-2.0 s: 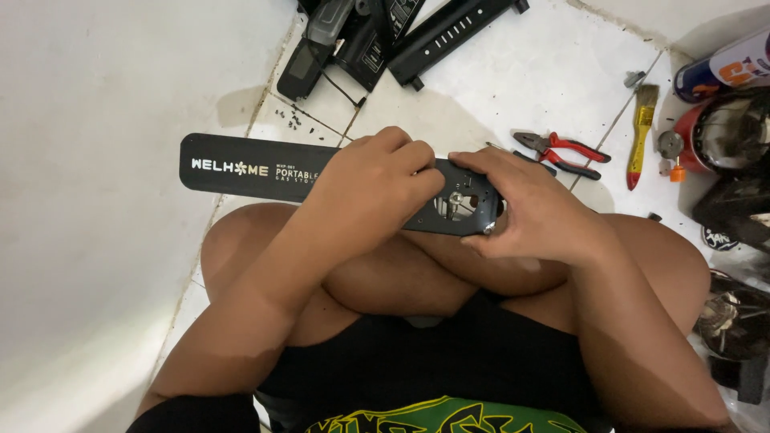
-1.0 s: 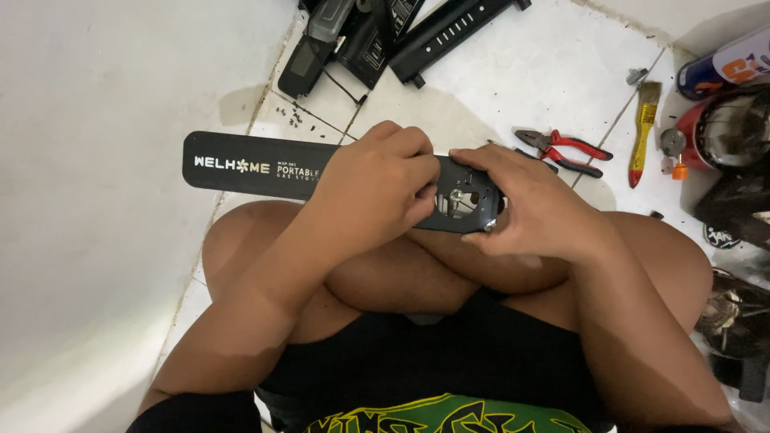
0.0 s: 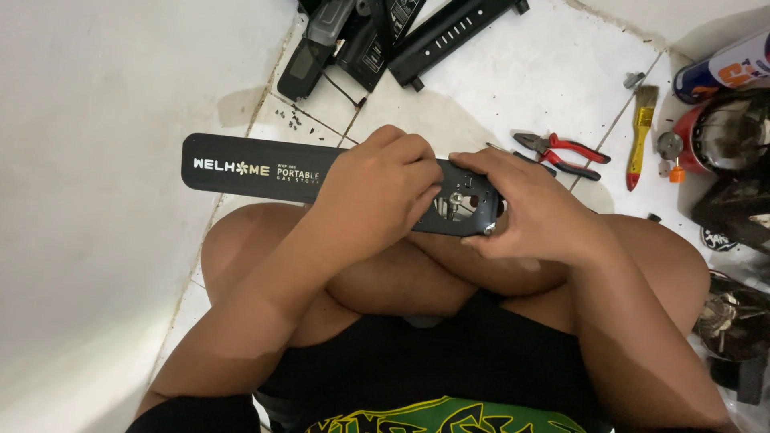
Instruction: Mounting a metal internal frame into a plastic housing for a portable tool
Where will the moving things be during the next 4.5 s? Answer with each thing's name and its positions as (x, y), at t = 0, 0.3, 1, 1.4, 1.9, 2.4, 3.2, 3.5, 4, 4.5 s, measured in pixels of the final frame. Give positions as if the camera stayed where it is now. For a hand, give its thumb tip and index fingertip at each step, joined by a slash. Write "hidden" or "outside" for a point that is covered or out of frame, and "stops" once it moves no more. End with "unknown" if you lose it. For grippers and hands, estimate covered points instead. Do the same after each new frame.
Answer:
black WELHOME stove panel with metal valve assembly: (342, 183) (342, 183) (341, 183) (341, 184) (340, 184) (340, 184) (342, 185) (341, 182) (332, 183) (326, 185)
left hand: (431, 187)/(432, 180) (428, 192)/(432, 180) (428, 189)/(429, 183) (427, 190)/(426, 183) (428, 193)/(426, 182) (432, 191)/(429, 185) (429, 192)/(427, 183) (428, 186)/(423, 183) (399, 170)/(402, 164) (412, 182)/(413, 177)

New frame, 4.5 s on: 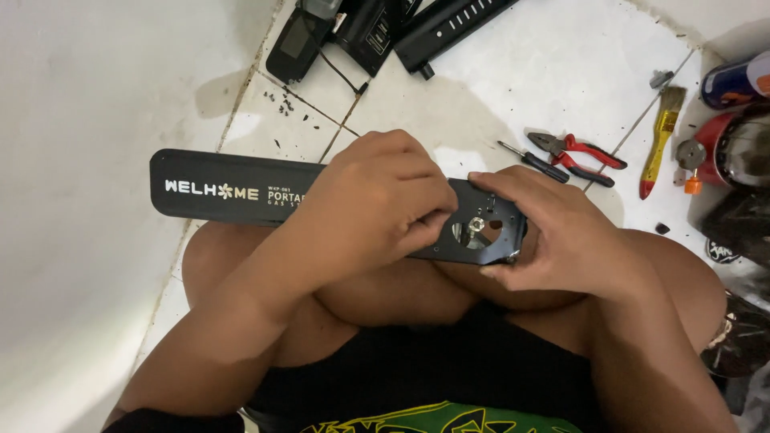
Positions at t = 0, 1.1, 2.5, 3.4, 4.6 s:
left hand: (440, 212)/(444, 208) (454, 214)/(451, 226) (465, 226)/(495, 195) (416, 254)/(439, 171) (419, 253)/(433, 186)
right hand: (494, 273)/(475, 181) (491, 272)/(477, 181) (494, 274)/(479, 187) (490, 284)/(488, 163) (487, 228)/(482, 215)

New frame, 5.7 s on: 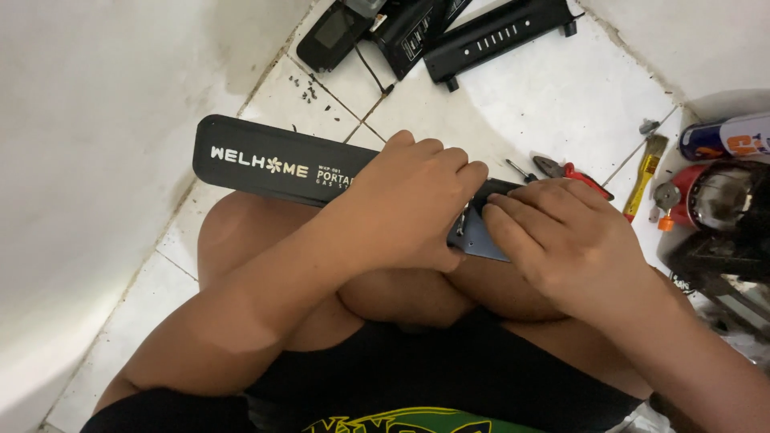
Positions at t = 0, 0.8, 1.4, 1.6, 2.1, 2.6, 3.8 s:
right hand: (504, 222)/(490, 207) (514, 227)/(489, 207) (515, 214)/(504, 200) (508, 214)/(499, 198) (500, 216)/(500, 206) (500, 216)/(500, 209) (508, 228)/(495, 209)

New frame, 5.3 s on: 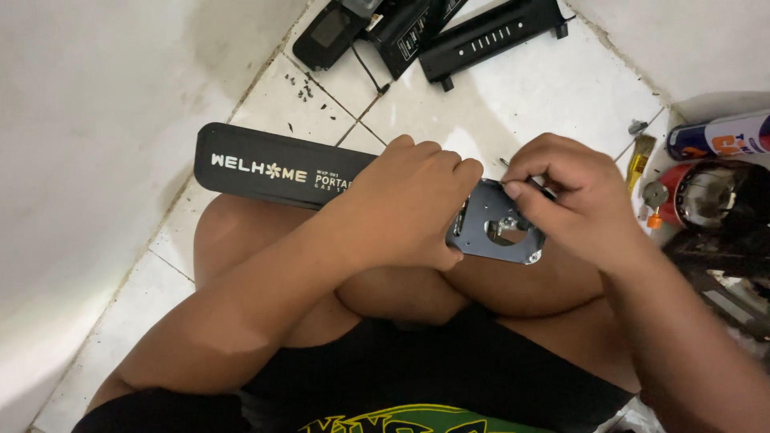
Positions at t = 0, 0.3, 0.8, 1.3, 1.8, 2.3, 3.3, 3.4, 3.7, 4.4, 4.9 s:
small dark screw: (500, 183) (490, 175) (493, 177) (493, 176) (492, 173) (490, 170) (488, 168) (488, 169) (496, 168) hidden hidden
right hand: (515, 195)/(510, 187) (503, 185)/(503, 183) (506, 189)/(505, 180) (503, 187)/(502, 183) (501, 182)/(501, 178) (502, 180)/(500, 176) (500, 176)/(500, 174) (499, 177)/(499, 175) (508, 177)/(508, 175) (502, 220)/(499, 209) (507, 210)/(502, 205)

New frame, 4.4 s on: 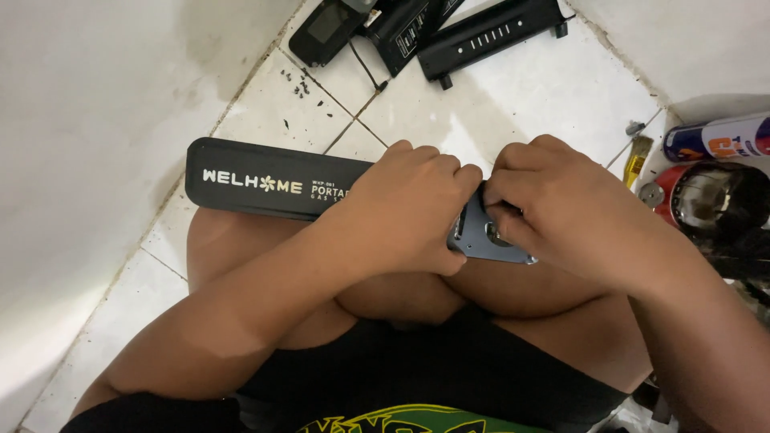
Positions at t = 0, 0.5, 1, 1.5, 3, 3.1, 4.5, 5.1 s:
right hand: (502, 221)/(500, 210) (508, 211)/(503, 206) (519, 209)/(502, 200) (515, 230)/(502, 210) (491, 217)/(502, 208) (499, 232)/(496, 203) (494, 216)/(497, 199) (496, 215)/(493, 200)

